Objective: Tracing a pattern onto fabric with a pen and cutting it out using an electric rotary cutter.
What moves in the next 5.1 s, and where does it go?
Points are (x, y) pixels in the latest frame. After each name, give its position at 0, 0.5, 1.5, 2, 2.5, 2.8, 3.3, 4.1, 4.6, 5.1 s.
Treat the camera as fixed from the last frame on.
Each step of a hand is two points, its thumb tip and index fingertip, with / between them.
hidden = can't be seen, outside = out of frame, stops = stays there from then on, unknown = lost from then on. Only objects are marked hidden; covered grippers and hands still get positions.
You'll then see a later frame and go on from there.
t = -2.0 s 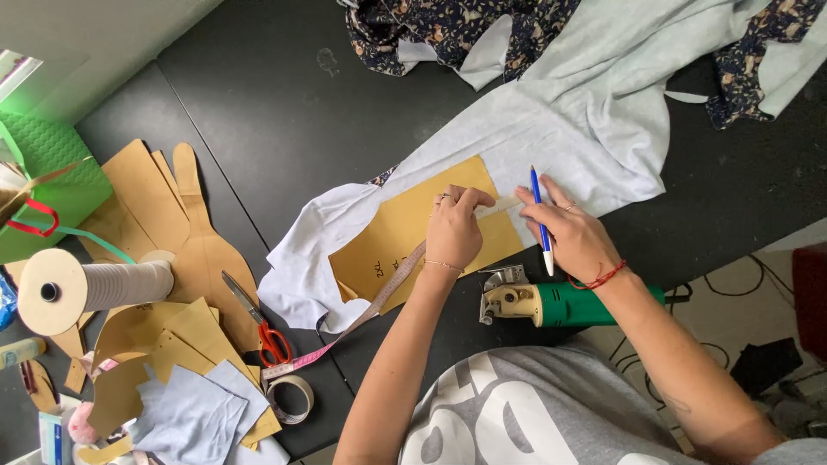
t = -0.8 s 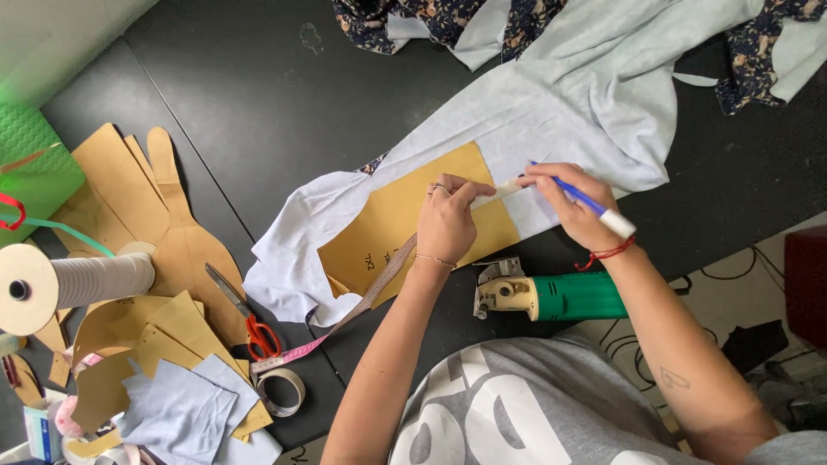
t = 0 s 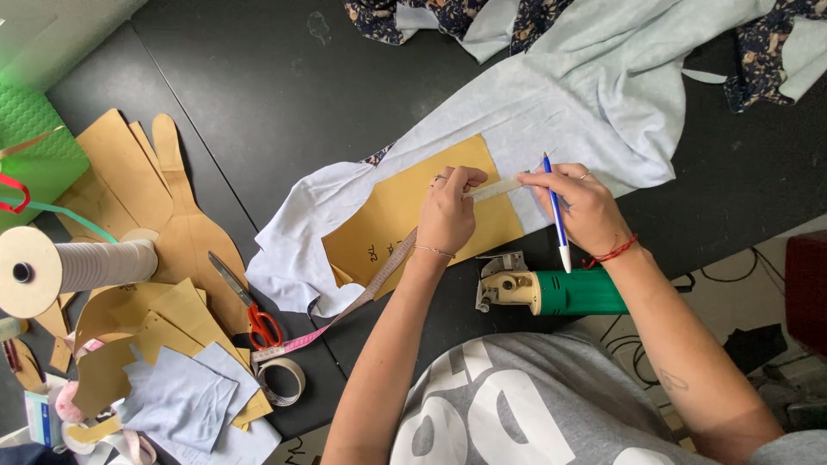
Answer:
blue and white pen: (557, 212) (556, 212) (597, 203) (576, 173) (574, 174) (574, 173) (574, 176) (490, 255) (446, 332) (383, 398)
pink and white measuring tape: (370, 292) (369, 293) (370, 290) (370, 292) (370, 291) (371, 291) (370, 290) (341, 345) (317, 378) (315, 382)
left hand: (468, 204)/(483, 181) (469, 203)/(485, 183) (467, 200)/(495, 191) (467, 199)/(498, 190) (466, 200)/(496, 190) (466, 200)/(493, 185) (466, 203)/(486, 183) (440, 295)/(410, 288) (396, 374)/(388, 359) (352, 404)/(353, 388)
right hand: (534, 185)/(519, 180) (535, 186)/(519, 179) (559, 173)/(544, 150) (521, 189)/(521, 180) (521, 186)/(520, 179) (522, 186)/(519, 180) (518, 183)/(517, 176) (431, 257)/(467, 242) (386, 334)/(417, 317) (359, 407)/(363, 396)

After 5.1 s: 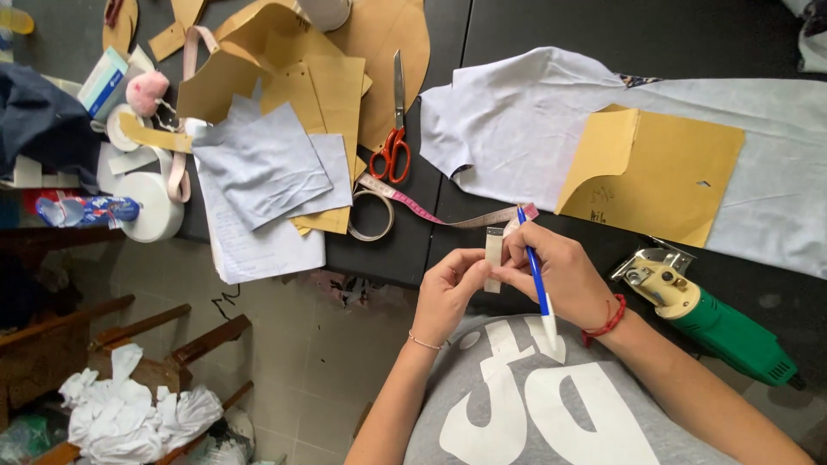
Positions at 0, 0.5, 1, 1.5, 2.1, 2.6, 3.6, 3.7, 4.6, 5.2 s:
blue and white pen: (538, 278) (521, 275) (509, 268) (505, 260) stops
pink and white measuring tape: (465, 223) (463, 228) (465, 233) (456, 238) stops
left hand: (485, 266)/(488, 255) (490, 286)/(480, 278) (498, 306)/(491, 301) (490, 307)/(490, 293) (507, 315)/(492, 286) stops
right hand: (497, 272)/(519, 263) (494, 278)/(514, 266) (484, 266)/(500, 262) (479, 263)/(496, 254) (478, 264)/(499, 256) (480, 264)/(501, 258) (480, 263)/(501, 257) stops

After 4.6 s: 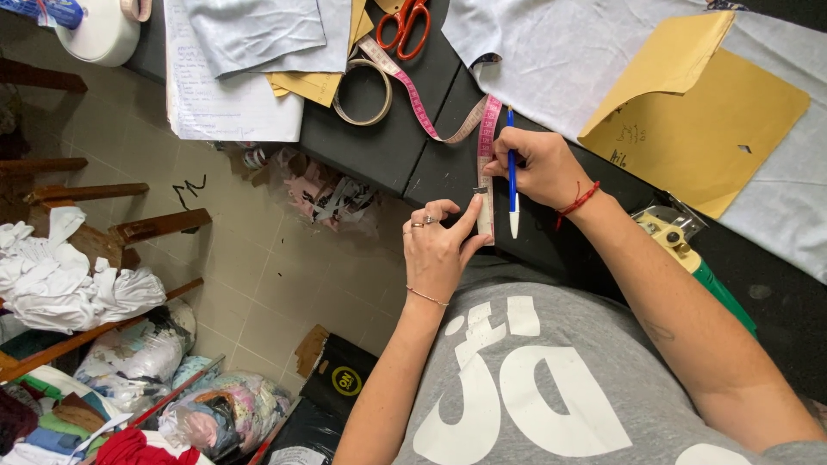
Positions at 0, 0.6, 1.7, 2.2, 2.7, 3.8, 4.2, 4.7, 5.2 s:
blue and white pen: (512, 173) (513, 173) (577, 171) (542, 187) (527, 189) (533, 190) (530, 190) (557, 173) (542, 185)
right hand: (483, 169)/(506, 165) (485, 169)/(506, 163) (519, 167)/(511, 168) (492, 203)/(491, 209) (487, 206)/(484, 206) (488, 203)/(486, 206) (488, 204)/(485, 202) (508, 190)/(507, 198) (496, 195)/(497, 200)

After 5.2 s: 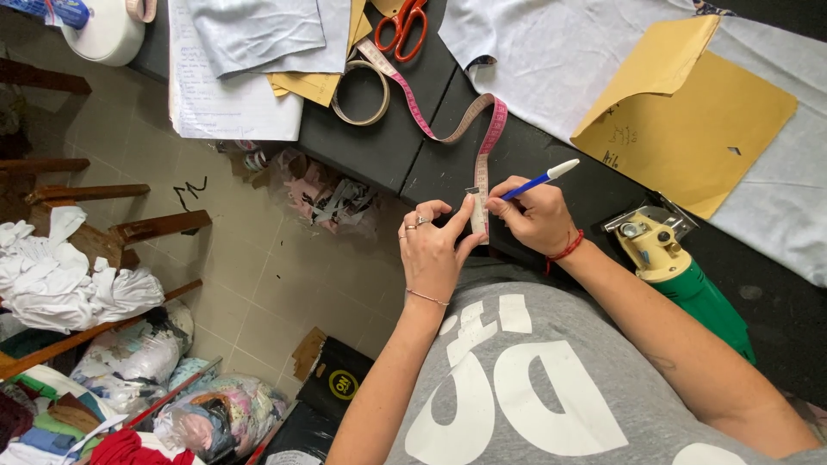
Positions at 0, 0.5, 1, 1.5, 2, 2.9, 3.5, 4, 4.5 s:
blue and white pen: (534, 183) (529, 186) (526, 186) (524, 186) (666, 208) (693, 199) outside outside (818, 167)
pink and white measuring tape: (464, 125) (465, 124) (465, 124) (465, 123) (470, 120) (493, 112) (567, 144) (545, 129) (538, 130)
left hand: (482, 235)/(471, 201) (483, 235)/(470, 200) (483, 235)/(470, 200) (483, 235)/(470, 201) (492, 240)/(472, 234) (487, 218)/(493, 209) (818, 197)/(821, 178) (770, 151)/(766, 142) (776, 143)/(782, 151)
right hand: (489, 193)/(490, 198) (487, 196)/(485, 198) (483, 196)/(479, 198) (481, 197)/(480, 198) (584, 196)/(577, 201) (677, 201)/(659, 194) outside (793, 179)/(796, 178) (786, 178)/(789, 178)

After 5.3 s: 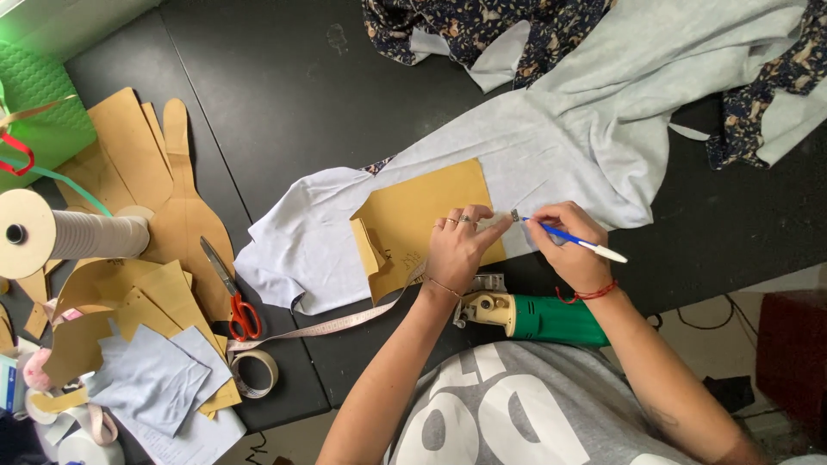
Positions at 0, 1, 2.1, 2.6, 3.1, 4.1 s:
blue and white pen: (572, 239) (567, 237) (550, 204) (551, 202) (540, 190) (672, 263)
left hand: (487, 227)/(507, 224) (481, 224)/(509, 222) (487, 239)/(496, 231) (517, 253)/(508, 189) (525, 247)/(500, 170) (441, 310)/(436, 294)
right hand: (527, 218)/(534, 218) (526, 218)/(531, 224) (520, 233)/(542, 223) (532, 222)/(547, 217) (530, 183)/(525, 177) (669, 270)/(674, 233)

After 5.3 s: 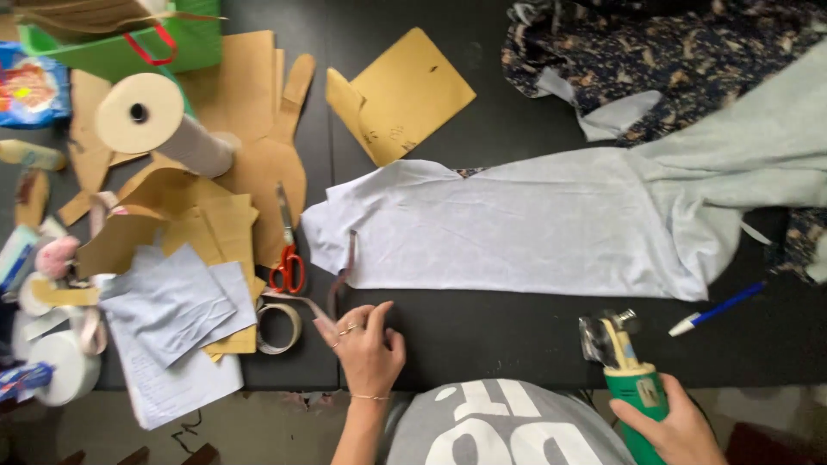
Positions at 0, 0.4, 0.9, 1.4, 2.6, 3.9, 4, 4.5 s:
pink and white measuring tape: (331, 323) (362, 378) stops
green electric rotary cutter: (636, 394) (611, 370) (605, 347) (602, 271) (620, 180) (485, 164) (480, 163) (443, 185)
pale blue fabric with floral reverse: (581, 220) (581, 220) (581, 220) (568, 223) (545, 236) (547, 232) stops
left hand: (388, 328)/(392, 305) (528, 314)/(541, 288) (549, 313)/(557, 291) (548, 312)/(557, 290) (545, 308)/(551, 288) (406, 279)/(415, 264) (408, 281)/(414, 266) (398, 270)/(391, 250)
right hand: (619, 397)/(640, 382) (591, 363)/(615, 358) (583, 334)/(610, 335) (566, 258)/(607, 256) (630, 210)/(604, 168) (504, 183)/(484, 163) (498, 183)/(478, 162) (453, 210)/(440, 182)

